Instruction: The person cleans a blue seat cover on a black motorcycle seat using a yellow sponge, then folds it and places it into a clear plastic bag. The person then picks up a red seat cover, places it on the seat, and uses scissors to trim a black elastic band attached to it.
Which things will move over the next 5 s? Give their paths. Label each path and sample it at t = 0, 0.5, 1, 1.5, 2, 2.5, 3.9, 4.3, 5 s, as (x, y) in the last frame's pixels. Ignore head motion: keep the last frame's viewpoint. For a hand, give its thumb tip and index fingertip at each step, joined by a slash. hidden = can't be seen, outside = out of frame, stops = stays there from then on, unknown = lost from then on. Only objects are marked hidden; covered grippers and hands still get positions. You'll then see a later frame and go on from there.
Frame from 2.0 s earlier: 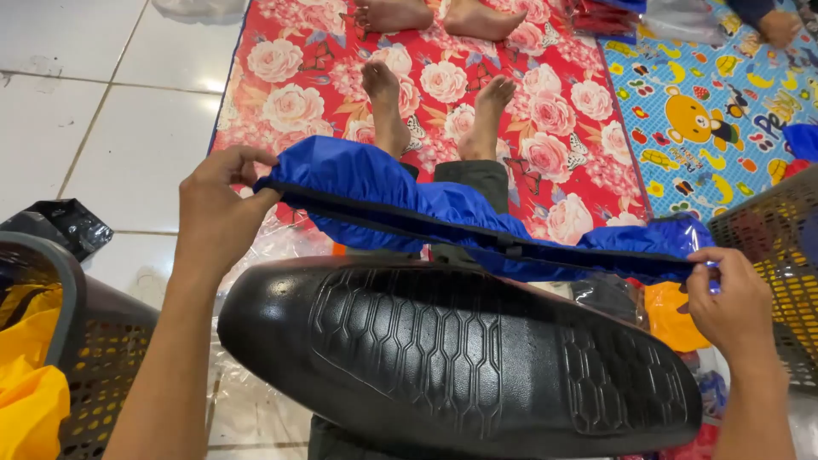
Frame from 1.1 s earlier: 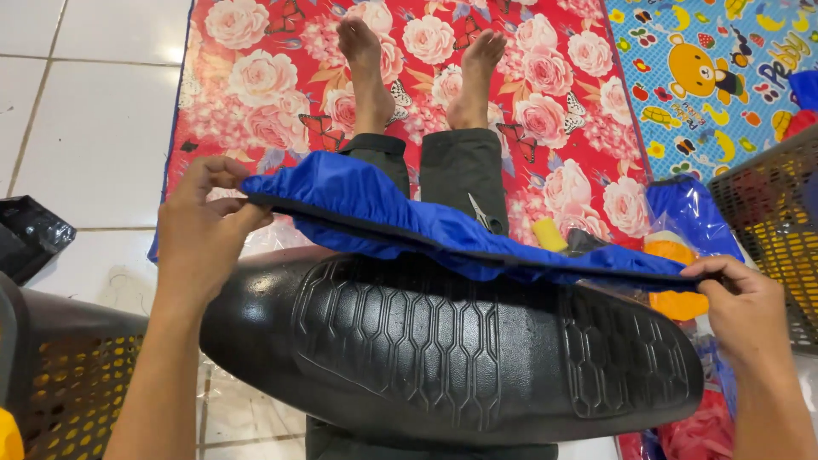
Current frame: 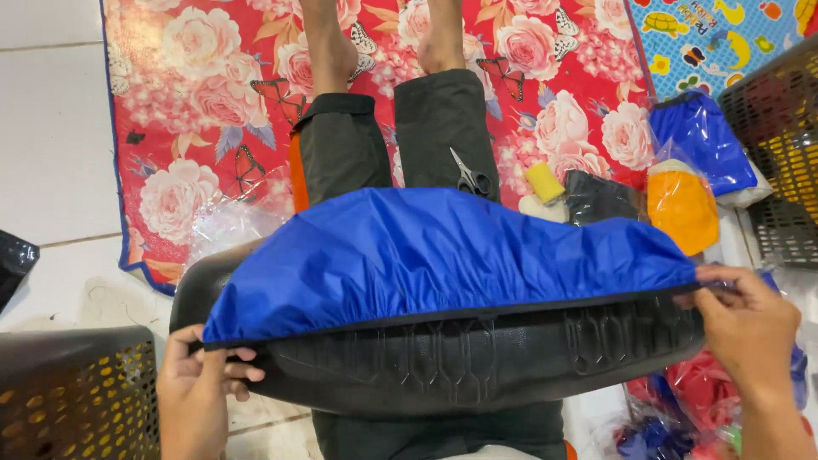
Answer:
blue seat cover with black elastic edge: (435, 262) (436, 311) (435, 302) (431, 297) (438, 301) (431, 298) (419, 313) stops
yellow sponge: (544, 181) (544, 181) (544, 181) (544, 181) (544, 181) (544, 181) (544, 181) (539, 177) (541, 159)
left hand: (210, 345)/(199, 334) (223, 416)/(213, 394) (333, 407)/(320, 368) (395, 321)/(361, 275) (451, 273)/(424, 229) (386, 302)/(346, 254) (284, 324)/(229, 291) (522, 337)/(517, 288) (511, 331)/(517, 313)
right hand: (719, 288)/(727, 276) (688, 372)/(689, 356) (688, 322)/(694, 287) (567, 306)/(571, 269) (462, 283)/(463, 234) (528, 296)/(531, 243) (628, 282)/(640, 251) (551, 191)/(562, 185) (556, 173)/(564, 169)

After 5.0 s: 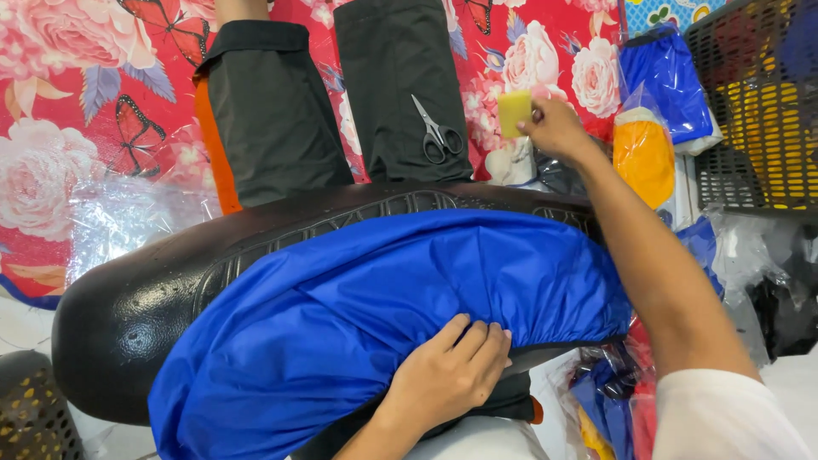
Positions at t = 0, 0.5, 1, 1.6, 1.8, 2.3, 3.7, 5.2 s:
yellow sponge: (515, 114) (490, 256) (538, 290) (572, 328) (660, 288) (638, 241) (501, 265) (420, 216)
left hand: (499, 355)/(506, 333) (498, 319)/(448, 257) (512, 345)/(492, 280) (530, 390)/(539, 332) (514, 376)/(528, 327) (509, 377)/(524, 331) (487, 402)/(491, 357) (403, 406)/(402, 375)
right hand: (526, 128)/(534, 123) (508, 269)/(495, 216) (558, 304)/(564, 252) (587, 338)/(600, 291) (662, 299)/(681, 266) (640, 247)/(649, 207) (534, 263)/(526, 215) (460, 205)/(459, 175)

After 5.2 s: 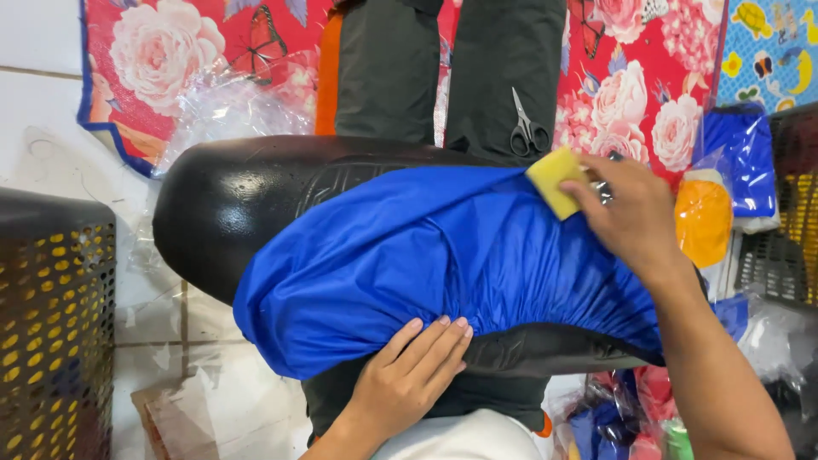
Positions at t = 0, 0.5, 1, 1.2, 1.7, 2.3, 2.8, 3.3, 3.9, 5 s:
blue seat cover with black elastic edge: (447, 256) (447, 256) (447, 256) (447, 256) (447, 256) (484, 238) (462, 235) (465, 211) (465, 200) (491, 197)
yellow sponge: (557, 181) (495, 239) (422, 225) (533, 187) (503, 216) (389, 320) (505, 278) (439, 307) (335, 365) (341, 323)
left hand: (455, 362)/(466, 333) (414, 350)/(422, 326) (367, 289)/(340, 251) (354, 291)/(335, 261) (335, 287)/(319, 247) (332, 355)/(280, 324) (304, 370)/(278, 320) (281, 339)/(282, 308) (322, 342)/(279, 307) (307, 337)/(288, 306)
right hand: (562, 199)/(572, 172) (504, 245)/(494, 217) (434, 225)/(438, 187) (543, 184)/(558, 161) (513, 216)/(515, 186) (393, 327)/(390, 299) (515, 286)/(515, 252) (443, 320)/(425, 284) (332, 366)/(297, 345) (333, 312)/(304, 295)

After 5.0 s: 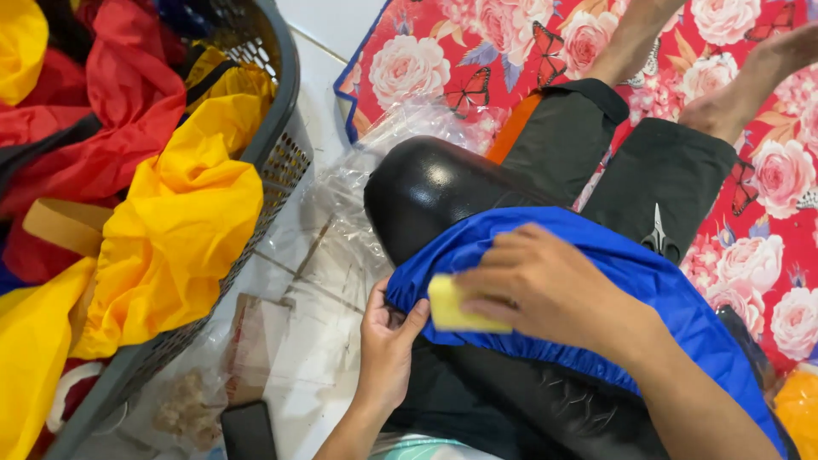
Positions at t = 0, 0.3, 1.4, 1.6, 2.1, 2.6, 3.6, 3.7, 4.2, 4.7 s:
blue seat cover with black elastic edge: (607, 268) (607, 278) (547, 286) (552, 308) (552, 308) (552, 308) (521, 309) (516, 310) (490, 312) (501, 307)
yellow sponge: (460, 304) (445, 292) (641, 175) (580, 269) outside outside (784, 367) (724, 325) stops
left hand: (426, 303)/(412, 274) (439, 321)/(390, 256) (399, 260)/(392, 239) (530, 304)/(532, 261) (541, 307)/(541, 241) (536, 309)/(544, 244) (365, 249)/(337, 198) (347, 254)/(325, 203) unknown
right hand: (484, 284)/(470, 259) (464, 295)/(460, 259) (636, 188)/(662, 151) (585, 276)/(607, 251) outside outside (783, 394)/(806, 389) (817, 448)/outside outside outside

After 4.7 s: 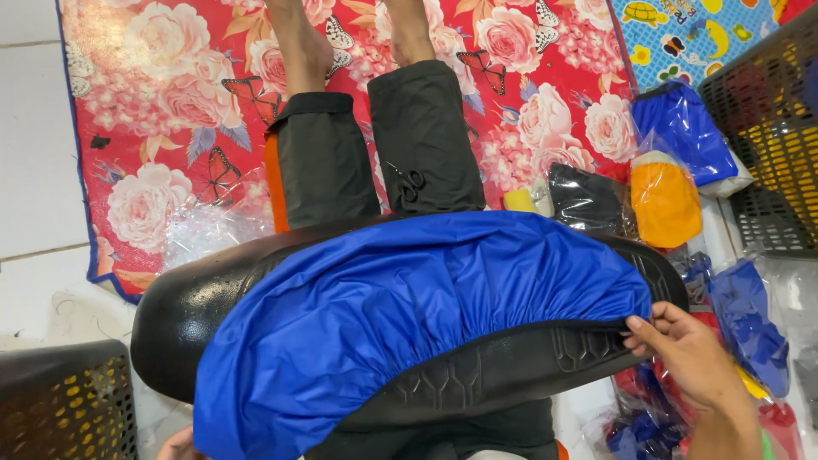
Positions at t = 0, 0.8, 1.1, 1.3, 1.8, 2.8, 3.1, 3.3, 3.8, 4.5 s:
blue seat cover with black elastic edge: (409, 304) (494, 280) (502, 276) (508, 267) (413, 277) (417, 276) (411, 275) (406, 276) (423, 287) (393, 329)
left hand: (206, 452)/(208, 422) (306, 404)/(250, 373) (304, 402)/(253, 371) (328, 398)/(282, 366) (360, 397)/(308, 363) (341, 390)/(326, 357) (330, 385)/(320, 353) (325, 386)/(316, 355) (332, 396)/(322, 369) (271, 425)/(236, 379)
right hand: (636, 325)/(639, 325) (753, 300)/(773, 292) (792, 303)/(781, 295) (749, 293)/(758, 291) (374, 387)/(379, 377) (518, 329)/(531, 284) (512, 325)/(513, 281) (505, 328)/(502, 286) (531, 344)/(526, 329) (575, 244)/(568, 227)

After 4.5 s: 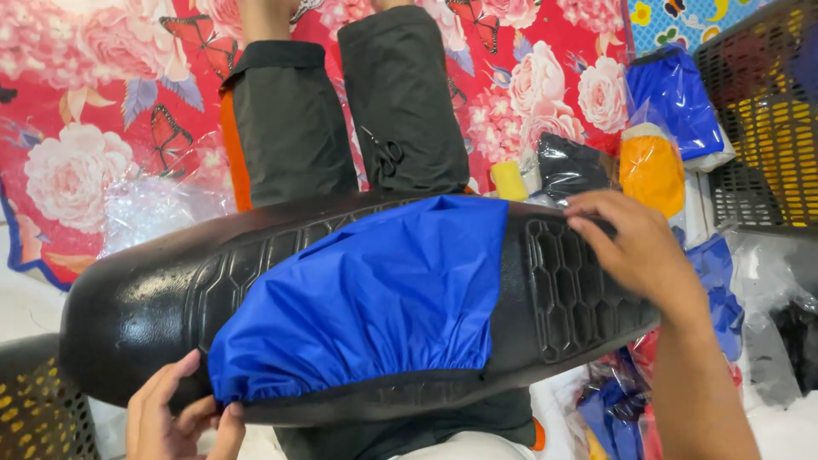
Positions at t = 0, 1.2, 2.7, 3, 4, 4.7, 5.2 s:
blue seat cover with black elastic edge: (371, 304) (333, 287) stops
yellow sponge: (507, 180) (471, 313) (467, 120) (392, 314) (390, 161) (261, 341) (546, 132)
left hand: (235, 413)/(192, 365) (468, 377)/(463, 333) (449, 376)/(431, 330) (415, 382)/(397, 342) (387, 377)/(372, 339) (379, 376)/(366, 337) (333, 394)/(321, 364)
right hand: (576, 226)/(570, 207) (495, 318)/(486, 285) (467, 141)/(471, 113) (414, 331)/(402, 291) (393, 189)/(391, 158) (278, 316)/(269, 297) (550, 137)/(567, 118)

